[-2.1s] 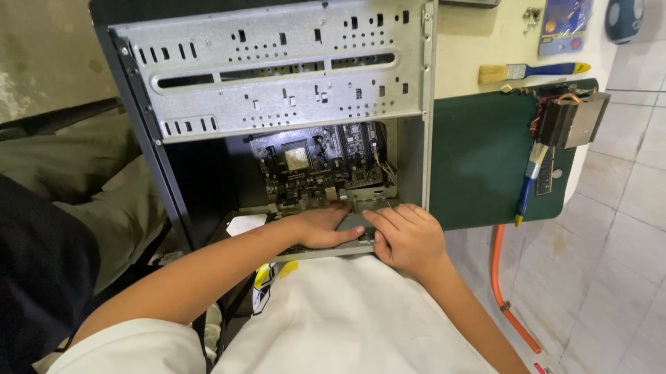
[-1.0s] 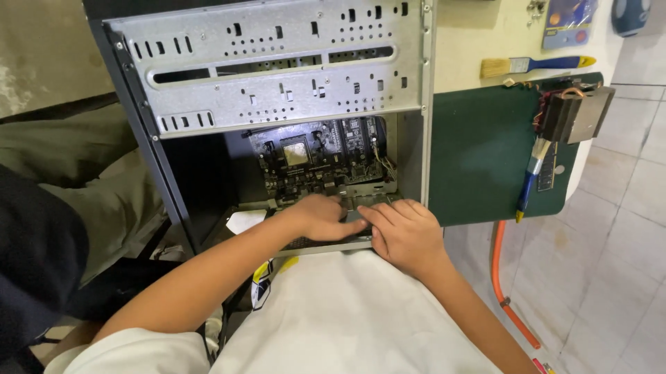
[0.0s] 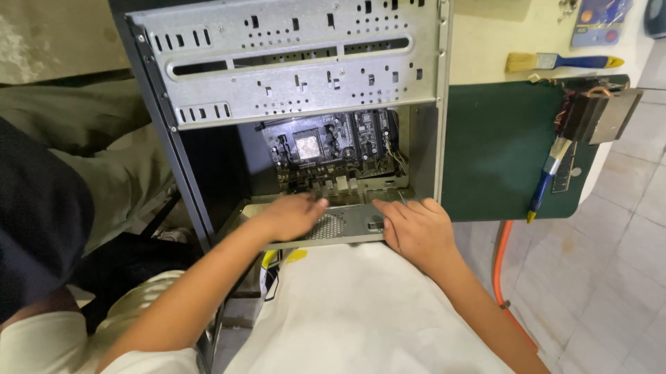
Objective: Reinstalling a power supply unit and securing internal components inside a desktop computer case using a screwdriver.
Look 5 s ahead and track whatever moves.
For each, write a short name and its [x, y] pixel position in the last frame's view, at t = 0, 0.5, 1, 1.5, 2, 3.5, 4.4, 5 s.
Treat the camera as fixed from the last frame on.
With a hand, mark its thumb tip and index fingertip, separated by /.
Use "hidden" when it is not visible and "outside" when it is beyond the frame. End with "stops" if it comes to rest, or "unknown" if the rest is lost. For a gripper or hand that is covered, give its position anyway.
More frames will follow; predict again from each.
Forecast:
left hand: [326, 199]/[315, 212] [291, 199]/[292, 203] [288, 196]/[278, 193] [294, 186]/[286, 194] [277, 129]/[265, 140] [285, 186]/[292, 180] [267, 154]/[267, 144] [273, 153]/[268, 135]
right hand: [387, 220]/[377, 206] [384, 220]/[375, 208] [385, 221]/[392, 224] [371, 205]/[375, 204] [361, 134]/[378, 131] [358, 161]/[364, 142] [362, 146]/[367, 142] [382, 136]/[389, 135]

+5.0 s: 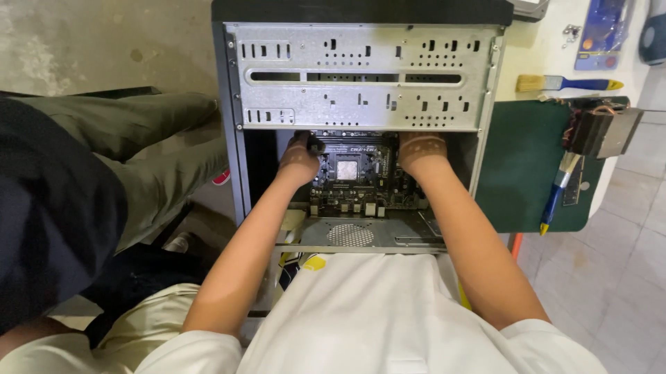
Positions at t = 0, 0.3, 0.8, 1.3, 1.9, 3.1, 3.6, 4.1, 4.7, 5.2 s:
left hand: [315, 159]/[310, 142] [320, 158]/[313, 143] [329, 162]/[310, 147] [333, 161]/[308, 143] [330, 155]/[314, 153] [322, 198]/[319, 198] [296, 203]/[295, 194] [312, 192]/[308, 187] [313, 192]/[315, 193] [313, 194]/[312, 194]

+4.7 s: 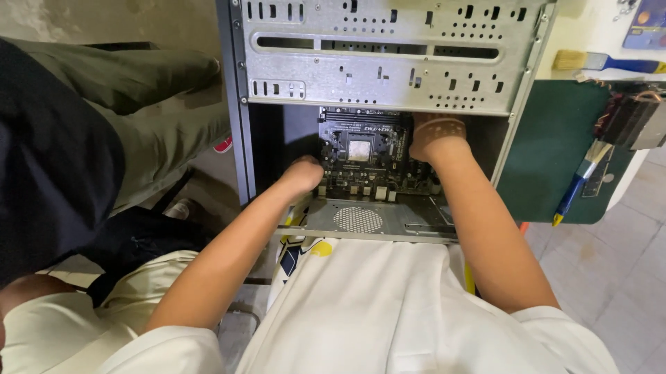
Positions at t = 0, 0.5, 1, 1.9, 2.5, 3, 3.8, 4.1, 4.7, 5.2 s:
black motherboard: [376, 155] [377, 154] [378, 153] [377, 154] [378, 152] [379, 152] [379, 151] [379, 153] [486, 177] [486, 177]
left hand: [321, 173]/[322, 173] [320, 175]/[319, 174] [320, 174]/[319, 175] [318, 173]/[318, 177] [310, 130]/[312, 120] [320, 114]/[322, 109] [325, 114]/[326, 110] [329, 123]/[322, 111] [642, 45]/[654, 35] [627, 11]/[630, 2]
right hand: [420, 149]/[428, 142] [419, 143]/[429, 141] [418, 148]/[428, 141] [409, 141]/[423, 124] [417, 136]/[424, 119] [420, 140]/[422, 121] [419, 132]/[424, 122] [475, 175]/[456, 144] [586, 179]/[614, 175] [589, 184]/[616, 176]

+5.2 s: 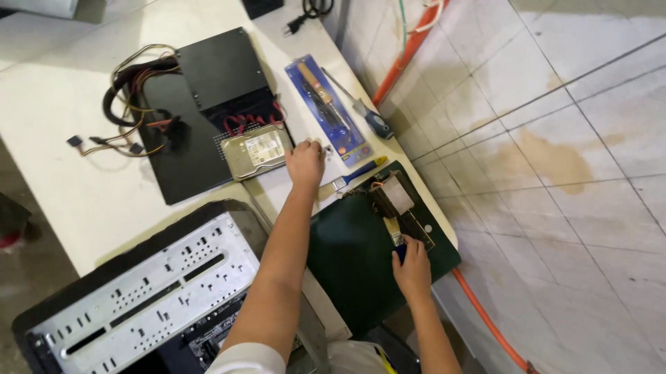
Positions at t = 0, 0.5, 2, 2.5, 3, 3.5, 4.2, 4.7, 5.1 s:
long black-handled screwdriver: [286, 254] [286, 254] [291, 248] [331, 274] [333, 272] [365, 294] outside outside outside
left hand: [323, 155]/[318, 152] [320, 152]/[318, 149] [279, 203]/[281, 195] [317, 159]/[323, 158] [328, 155]/[328, 153] [219, 240]/[221, 245] outside outside outside
right hand: [397, 253]/[406, 237] [357, 243]/[353, 232] [309, 270]/[303, 246] [340, 286]/[341, 277] [340, 284]/[341, 276] [386, 332]/[384, 303] outside outside outside

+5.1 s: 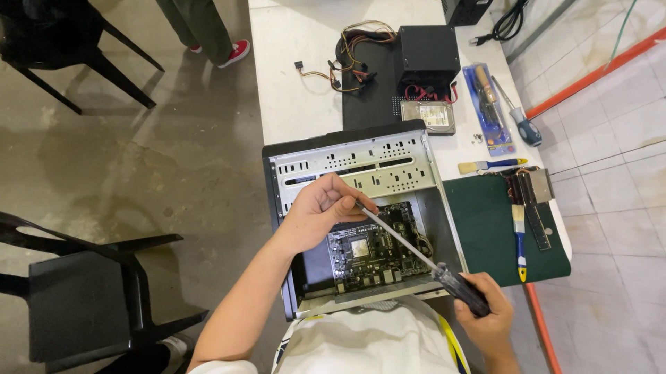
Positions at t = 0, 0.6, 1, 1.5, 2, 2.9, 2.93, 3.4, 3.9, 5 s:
long black-handled screwdriver: [437, 268] [432, 258] [383, 243] [374, 224] [356, 213] [324, 213] [322, 215] stops
small silver screw: [357, 203] [340, 213] [315, 215] [320, 212] hidden hidden hidden hidden hidden hidden
left hand: [352, 200]/[356, 201] [340, 213]/[344, 211] [330, 219]/[335, 217] [320, 245]/[327, 239] [274, 242]/[278, 236] [337, 223]/[324, 205] [336, 221]/[325, 205] [331, 213]/[327, 199] [331, 215]/[327, 199] [336, 220]/[327, 199]
right hand: [457, 298]/[462, 277] [464, 289]/[468, 259] [415, 273]/[415, 247] [399, 239]/[397, 221] [375, 225]/[369, 208] [323, 215]/[318, 198] [322, 215]/[318, 199] [343, 205]/[321, 203] [325, 217]/[312, 201] [315, 224]/[323, 205]

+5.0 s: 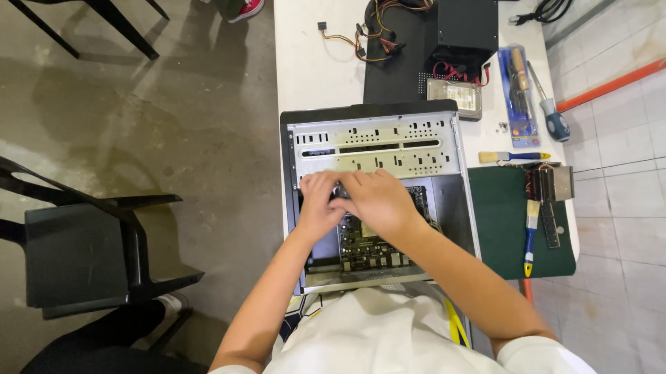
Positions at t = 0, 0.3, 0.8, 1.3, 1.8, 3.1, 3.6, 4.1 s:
long black-handled screwdriver: [338, 191] [340, 199] [351, 201] [347, 201] [340, 200] [442, 211] [578, 294] [559, 279]
left hand: [354, 201]/[347, 178] [349, 201]/[349, 180] [359, 208]/[356, 189] [351, 203]/[354, 186] [350, 206]/[348, 189] [380, 206]/[380, 197] [515, 122]/[521, 122] [510, 122]/[509, 124]
right hand: [336, 204]/[345, 185] [350, 207]/[338, 190] [347, 213]/[351, 187] [332, 211]/[353, 194] [333, 211]/[340, 190] [461, 226]/[461, 203] [617, 321]/[609, 312] [594, 305]/[584, 298]

